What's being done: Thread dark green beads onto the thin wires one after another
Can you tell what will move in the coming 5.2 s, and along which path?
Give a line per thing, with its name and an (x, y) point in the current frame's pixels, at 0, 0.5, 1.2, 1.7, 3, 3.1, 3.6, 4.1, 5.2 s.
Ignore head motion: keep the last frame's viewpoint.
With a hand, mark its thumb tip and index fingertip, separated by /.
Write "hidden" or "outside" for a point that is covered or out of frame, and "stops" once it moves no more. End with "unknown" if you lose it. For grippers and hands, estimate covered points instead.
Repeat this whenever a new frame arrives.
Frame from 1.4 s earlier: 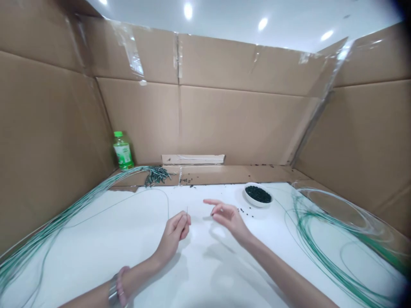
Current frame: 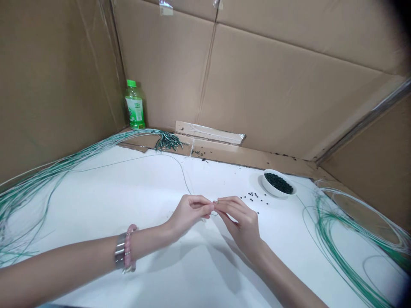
thin green wire strands: (181, 168) (181, 166) (181, 167) (211, 180) hidden hidden hidden hidden hidden
left hand: (218, 206)/(214, 211) (214, 203)/(213, 206) (215, 211)/(213, 213) (226, 162)/(224, 166) unknown
right hand: (219, 209)/(210, 208) (218, 205)/(223, 199) (213, 211)/(213, 216) (226, 162)/(224, 171) unknown

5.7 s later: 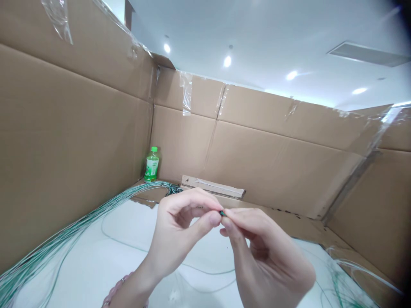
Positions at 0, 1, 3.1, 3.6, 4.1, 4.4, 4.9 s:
thin green wire strands: (199, 270) (201, 269) hidden hidden (266, 298) (218, 281) (209, 275)
dark green bead: (222, 213) (224, 214) hidden hidden hidden (251, 230) hidden
dark green bead: hidden hidden hidden hidden hidden (215, 199) (222, 211)

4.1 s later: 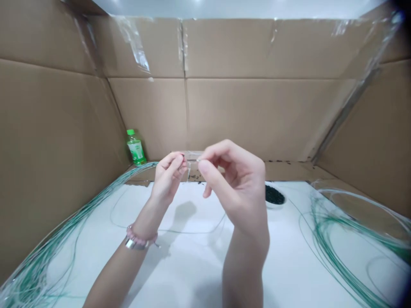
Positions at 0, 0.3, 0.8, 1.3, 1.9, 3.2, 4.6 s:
thin green wire strands: (189, 233) (147, 228) (136, 226) (139, 226) (139, 226) (142, 227) (151, 227)
dark green bead: hidden (157, 160) (153, 169) (159, 169) (164, 169) (166, 167) (173, 168)
left hand: (180, 151)/(182, 160) (153, 156)/(162, 167) (153, 167)/(155, 170) (160, 168)/(161, 168) (161, 169)/(163, 167) (165, 164)/(166, 167) (172, 171)/(173, 170)
right hand: (201, 165)/(201, 172) (175, 174)/(168, 178) (174, 176)/(161, 184) (178, 178)/(164, 183) (174, 172)/(163, 178) (177, 173)/(165, 178) (180, 174)/(171, 176)

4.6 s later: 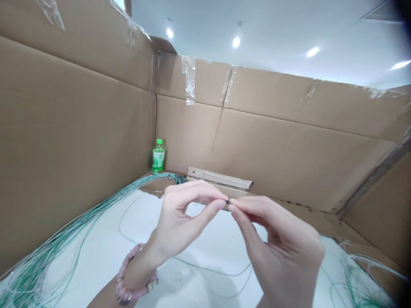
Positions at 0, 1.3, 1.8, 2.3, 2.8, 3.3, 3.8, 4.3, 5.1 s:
thin green wire strands: (205, 269) hidden hidden (246, 276) (151, 245) (158, 242) (157, 242) (202, 255) (203, 261)
dark green bead: (228, 202) hidden hidden hidden (246, 225) (246, 224) (245, 222) hidden hidden
dark green bead: hidden hidden hidden (222, 187) (223, 198) (224, 201) (227, 202) (219, 196) (222, 198)
left hand: (223, 204)/(229, 205) (254, 227)/(252, 226) (257, 259)/(252, 255) (226, 183)/(225, 187) (222, 192)/(227, 197) (225, 194)/(230, 200) (227, 198)/(232, 201) (218, 193)/(223, 199) (221, 194)/(224, 198)

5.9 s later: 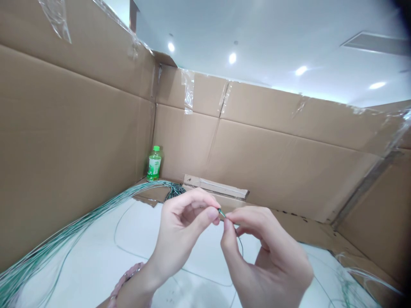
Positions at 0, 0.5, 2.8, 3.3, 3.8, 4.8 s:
thin green wire strands: (199, 275) (200, 276) hidden hidden outside (180, 294)
dark green bead: hidden hidden hidden hidden (281, 253) (238, 251)
dark green bead: hidden hidden hidden hidden (280, 249) (238, 247)
dark green bead: (220, 210) (220, 213) hidden hidden (278, 246) (237, 243)
dark green bead: hidden hidden (274, 305) hidden hidden (214, 220)
left hand: (219, 207)/(222, 213) (219, 207)/(220, 214) (252, 255)/(246, 251) (271, 303)/(263, 297) unknown

